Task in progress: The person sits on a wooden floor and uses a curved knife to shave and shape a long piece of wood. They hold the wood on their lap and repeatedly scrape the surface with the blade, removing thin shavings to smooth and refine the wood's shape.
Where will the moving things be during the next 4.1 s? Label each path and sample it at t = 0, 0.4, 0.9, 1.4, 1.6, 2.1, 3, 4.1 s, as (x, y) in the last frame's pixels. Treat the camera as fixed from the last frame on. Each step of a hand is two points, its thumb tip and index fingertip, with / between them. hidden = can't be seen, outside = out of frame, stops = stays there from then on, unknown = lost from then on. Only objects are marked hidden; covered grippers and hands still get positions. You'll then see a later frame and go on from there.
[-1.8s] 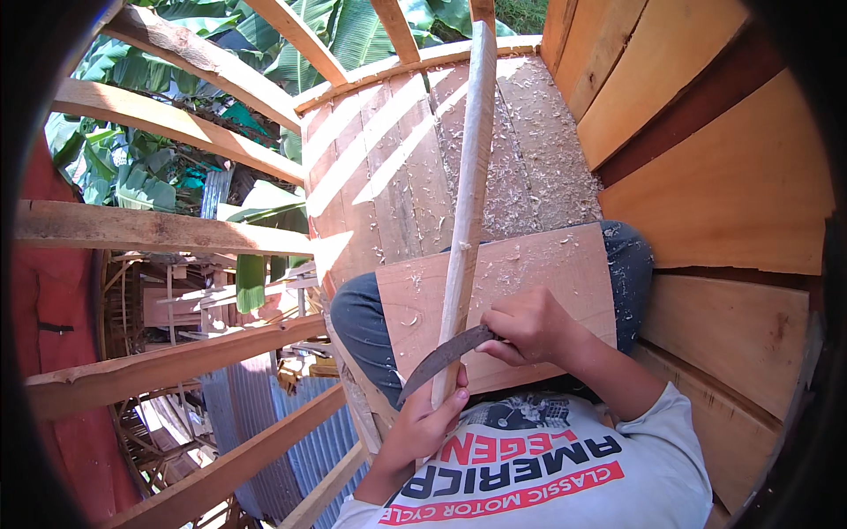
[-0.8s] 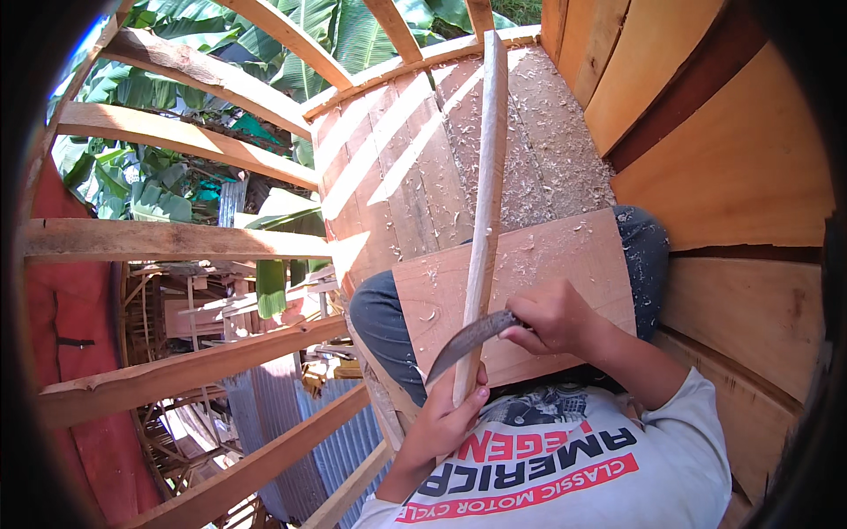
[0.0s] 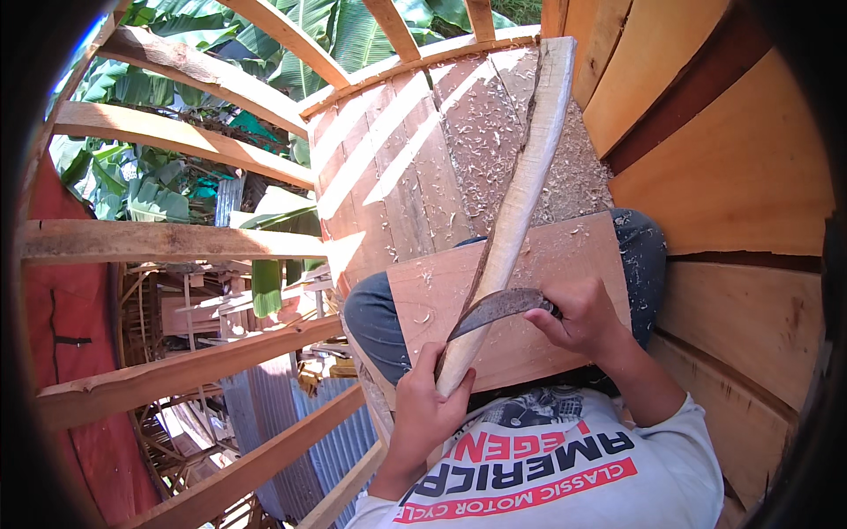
long wooden stick with bark edge: (513, 218) (535, 229) (504, 217) (507, 234) (509, 228) (522, 250) (511, 231) (507, 195)
curved knife: (506, 303) (614, 177) (515, 294) (572, 232) (506, 325) (561, 216) (549, 206) (528, 201)
left hand: (471, 370)/(452, 350) (469, 394)/(452, 379) (465, 370)/(444, 352) (479, 394)/(462, 380) (485, 385)/(466, 369) (485, 414)/(475, 392) (467, 384)/(454, 358) (472, 362)/(456, 336)
right hand: (522, 314)/(554, 310) (613, 201)/(629, 225) (527, 307)/(569, 294) (573, 248)/(604, 254) (514, 332)/(553, 316) (565, 233)/(595, 242) (565, 215)/(569, 208) (543, 220)/(555, 215)

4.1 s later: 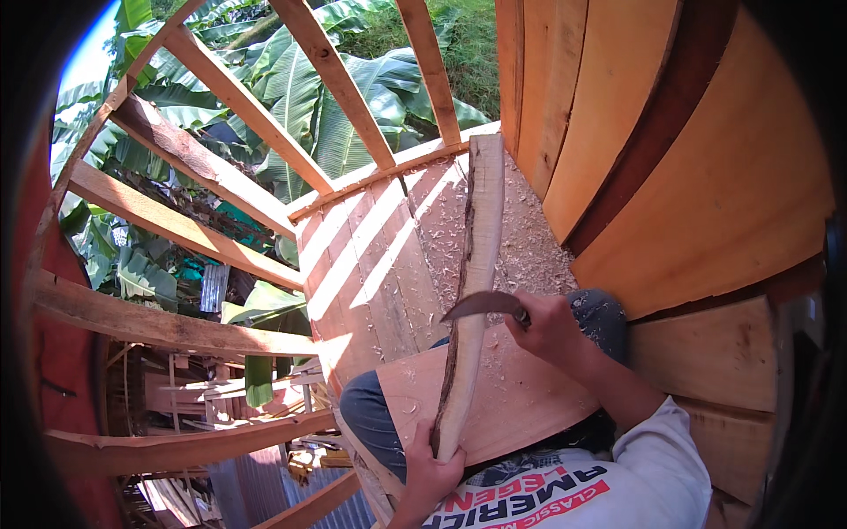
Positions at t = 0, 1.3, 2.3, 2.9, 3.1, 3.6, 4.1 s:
long wooden stick with bark edge: (474, 298) (473, 312) (469, 315) (479, 314) (480, 314) (504, 294) (535, 317)
curved knife: (491, 302) (494, 311) (499, 283) (515, 297) (536, 265) (541, 344) (532, 347)
left hand: (457, 442)/(440, 421) (462, 454)/(449, 428) (451, 455)/(439, 430) (448, 460)/(439, 433) (444, 459)/(435, 431) (474, 447)/(466, 419) (513, 453)/(504, 419)
right hand: (506, 316)/(516, 310) (507, 339)/(528, 336) (521, 293)/(536, 304) (522, 330)/(536, 329) (531, 317)/(543, 325) (537, 375)/(545, 369) (523, 394)/(525, 379)

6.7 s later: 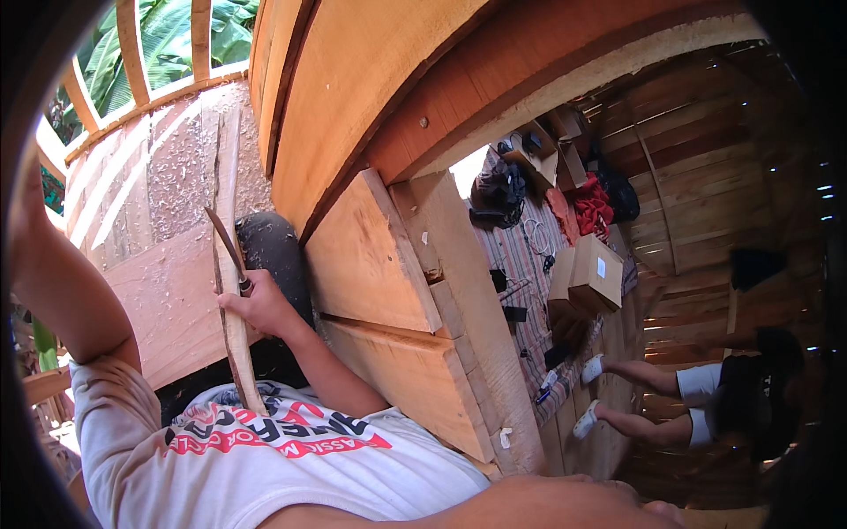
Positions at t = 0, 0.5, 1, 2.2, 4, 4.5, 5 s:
long wooden stick with bark edge: (226, 258) (225, 256) (215, 254) (196, 246) (225, 243) (214, 231) (213, 228)
curved knife: (230, 247) (230, 240) (221, 234) (199, 234) (242, 237) (225, 246) (224, 238)
right hand: (220, 297)/(222, 292) (218, 291)/(223, 288) (204, 283)/(204, 277) (178, 280)/(177, 275) (199, 275)/(201, 261) (188, 278)/(189, 263) (189, 270)/(192, 254)

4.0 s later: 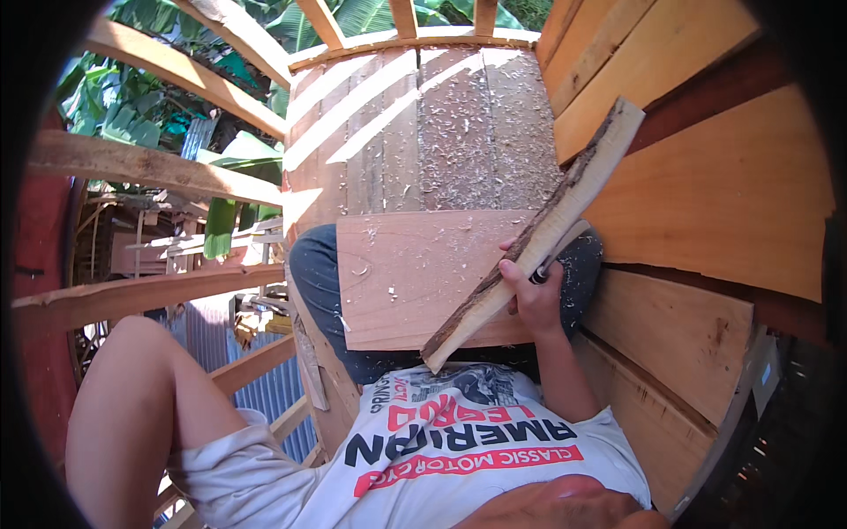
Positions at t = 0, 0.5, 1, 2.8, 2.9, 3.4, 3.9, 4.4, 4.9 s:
long wooden stick with bark edge: (540, 241) (531, 224) (533, 222) (520, 223) (523, 231) (544, 256) (559, 242) (508, 148) (530, 176)
curved knife: (561, 245) (540, 245) (543, 237) (532, 233) (539, 237) (554, 265) (559, 261) (471, 252) (615, 198)
right hand: (501, 260)/(503, 245) (488, 259)/(490, 242) (491, 252)/(497, 235) (486, 249)/(485, 235) (487, 255)/(486, 239) (500, 287)/(498, 265) (504, 271)/(498, 243) (478, 281)/(503, 265) (586, 224)/(604, 236)

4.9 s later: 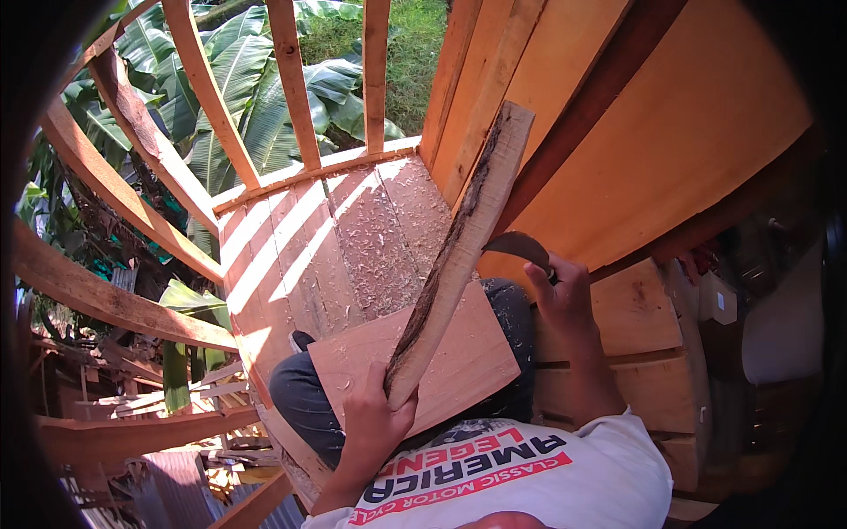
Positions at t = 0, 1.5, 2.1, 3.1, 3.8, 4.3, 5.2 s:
long wooden stick with bark edge: (458, 258) (497, 266) (475, 264) (454, 272) (458, 260) (468, 269) (466, 283)
curved knife: (523, 246) (538, 241) (476, 309) (440, 339) (500, 236) (497, 239) (454, 324)
left hand: (413, 387)/(391, 370) (429, 392)/(413, 375) (432, 403)/(413, 384) (422, 419)/(411, 394) (413, 410)/(401, 392) (411, 411)/(400, 394) (413, 420)/(403, 399)
right hand: (510, 272)/(526, 276) (518, 273)/(529, 277) (501, 283)/(519, 286) (470, 303)/(490, 296) (492, 282)/(512, 276) (489, 295)/(505, 287) (486, 315)/(500, 299)

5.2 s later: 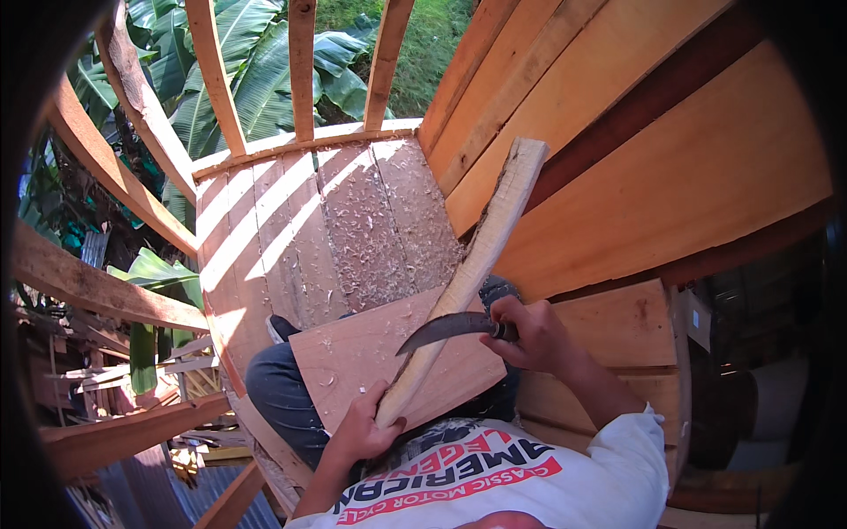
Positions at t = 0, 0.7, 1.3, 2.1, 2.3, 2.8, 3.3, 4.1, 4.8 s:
long wooden stick with bark edge: (467, 280) (467, 280) (451, 276) (416, 266) (412, 265) (396, 261) (375, 258) (415, 270) (475, 320)
curved knife: (457, 324) (493, 263) (475, 272) (428, 317) (445, 271) (428, 280) (450, 234) (447, 284) (505, 304)
left hand: (402, 420)/(392, 397) (403, 416)/(391, 392) (402, 411)/(388, 395) (390, 407)/(380, 389) (389, 408)/(380, 387) (386, 404)/(377, 376) (375, 406)/(368, 382) (385, 412)/(376, 393) outside/(447, 471)
right hand: (492, 318)/(508, 303) (495, 304)/(526, 288) (493, 301)/(521, 298) (468, 309)/(502, 292) (476, 295)/(510, 288) (462, 300)/(488, 295) (463, 290)/(485, 285) (439, 333)/(455, 325) (450, 351)/(454, 345)

